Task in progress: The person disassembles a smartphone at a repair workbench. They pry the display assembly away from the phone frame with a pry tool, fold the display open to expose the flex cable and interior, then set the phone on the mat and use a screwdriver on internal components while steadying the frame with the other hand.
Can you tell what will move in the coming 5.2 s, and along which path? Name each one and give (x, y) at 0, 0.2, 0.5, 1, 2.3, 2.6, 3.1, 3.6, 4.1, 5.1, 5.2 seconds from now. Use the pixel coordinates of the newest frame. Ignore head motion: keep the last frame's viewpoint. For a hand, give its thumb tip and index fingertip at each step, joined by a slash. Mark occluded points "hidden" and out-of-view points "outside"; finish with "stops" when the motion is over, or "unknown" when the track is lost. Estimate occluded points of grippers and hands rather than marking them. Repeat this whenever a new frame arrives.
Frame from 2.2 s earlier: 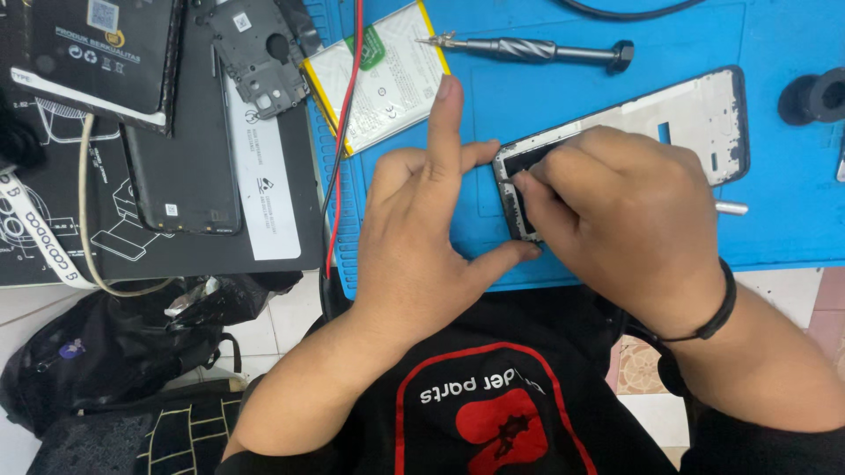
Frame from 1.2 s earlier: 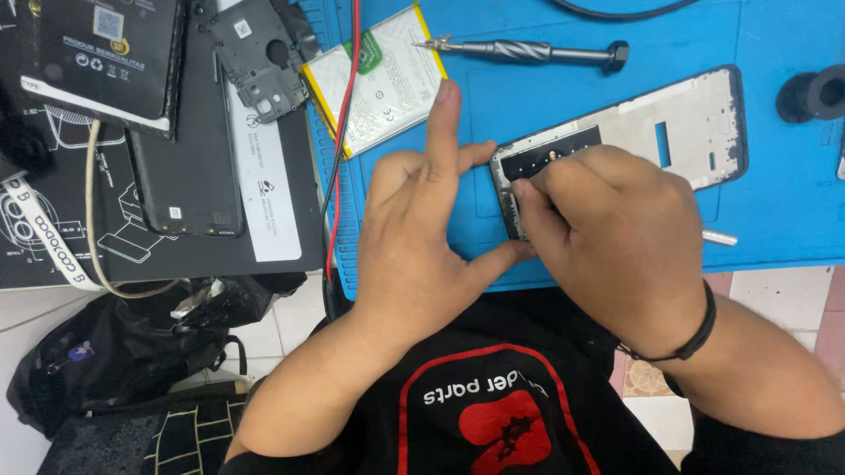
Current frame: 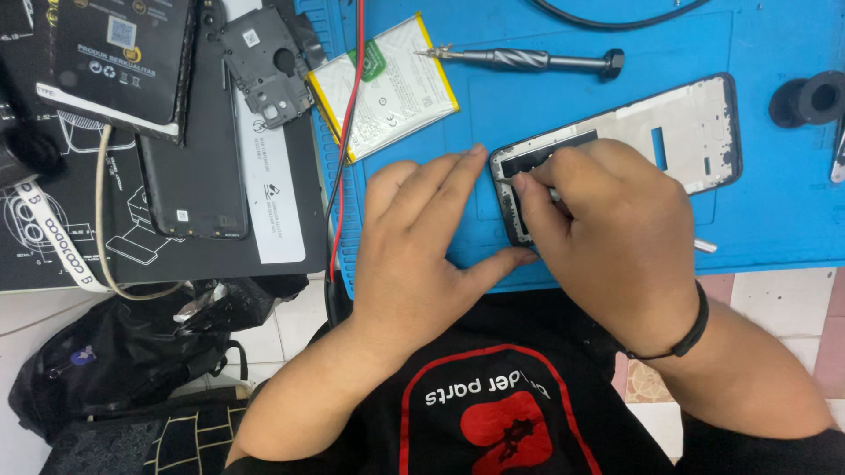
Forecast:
smartphone frame with black and silver interior: (618, 132) (621, 132) (621, 129) (615, 155) (626, 121) (661, 112) (623, 148) (639, 119) (631, 145) (636, 151) (636, 151)
thin silver pry tool: (704, 245) (707, 252) (708, 249) hidden (711, 221) (577, 176) (647, 179) (732, 183) (726, 222) (735, 245) (729, 244)
left hand: (522, 258)/(479, 150) (527, 259)/(480, 150) (525, 259)/(503, 173) (486, 350)/(453, 335) (514, 241)/(488, 162) (516, 240)/(503, 165) (505, 325)/(461, 304) (525, 255)/(433, 109) (522, 253)/(453, 112) (519, 255)/(464, 114) (519, 254)/(464, 115)
right hand: (521, 179)/(546, 189) (527, 174)/(551, 182) (522, 174)/(549, 185) (551, 241)/(572, 233) (519, 170)/(544, 179) (521, 161)/(545, 160) (557, 237)/(571, 220) (526, 166)/(557, 179) (530, 190)/(547, 190) (531, 211)/(545, 202) (534, 207)/(548, 199)

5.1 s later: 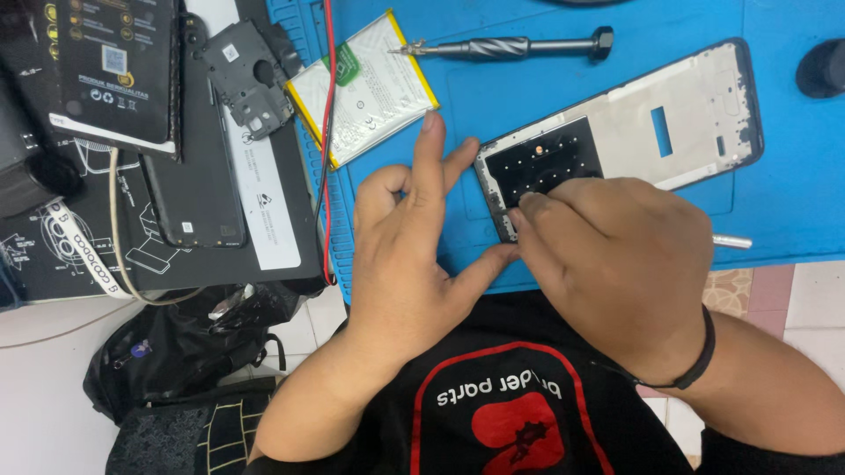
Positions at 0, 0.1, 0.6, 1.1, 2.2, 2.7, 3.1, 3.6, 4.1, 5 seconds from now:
smartphone frame with black and silver interior: (618, 141) (617, 141) (619, 144) (622, 145) (616, 145) (608, 131) (607, 148) (599, 151) (594, 153) (605, 152)
thin silver pry tool: (730, 241) (723, 241) (733, 238) (736, 236) (743, 185) (744, 142) (737, 225) (724, 220) (728, 208) (737, 218)
left hand: (507, 254)/(427, 116) (507, 254)/(427, 117) (509, 254)/(433, 123) (510, 255)/(440, 124) (514, 254)/(464, 128) (515, 253)/(467, 121) (509, 256)/(459, 122) (508, 257)/(453, 121) (506, 257)/(454, 124) (513, 288)/(495, 215)
right hand: (511, 210)/(522, 201) (514, 206)/(526, 198) (519, 223)/(531, 215) (520, 225)/(532, 216) (530, 236)/(539, 230) (537, 235)/(547, 230) (523, 220)/(533, 210) (520, 217)/(531, 210) (516, 228)/(530, 224) (521, 223)/(530, 210)

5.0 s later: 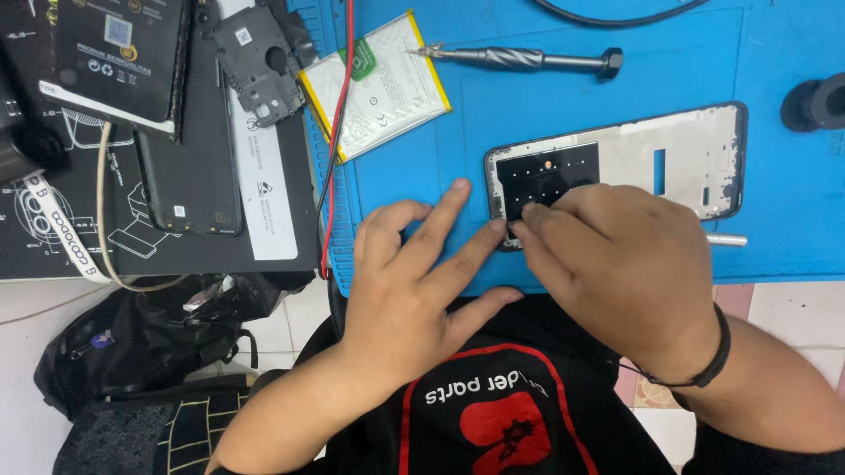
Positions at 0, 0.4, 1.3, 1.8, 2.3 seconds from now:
smartphone frame with black and silver interior: (615, 169) (609, 159) (600, 154) (624, 196) (624, 196)
thin silver pry tool: (725, 239) (517, 224) (514, 233) (504, 226) (665, 78)
left hand: (509, 294)/(499, 221) (508, 291)/(492, 216) (507, 251)/(502, 230) (483, 236)/(480, 232) (438, 110)/(418, 63)
right hand: (522, 231)/(532, 219) (528, 230)/(543, 216) (526, 233)/(536, 214) (522, 237)/(537, 224) (484, 175)/(492, 135)

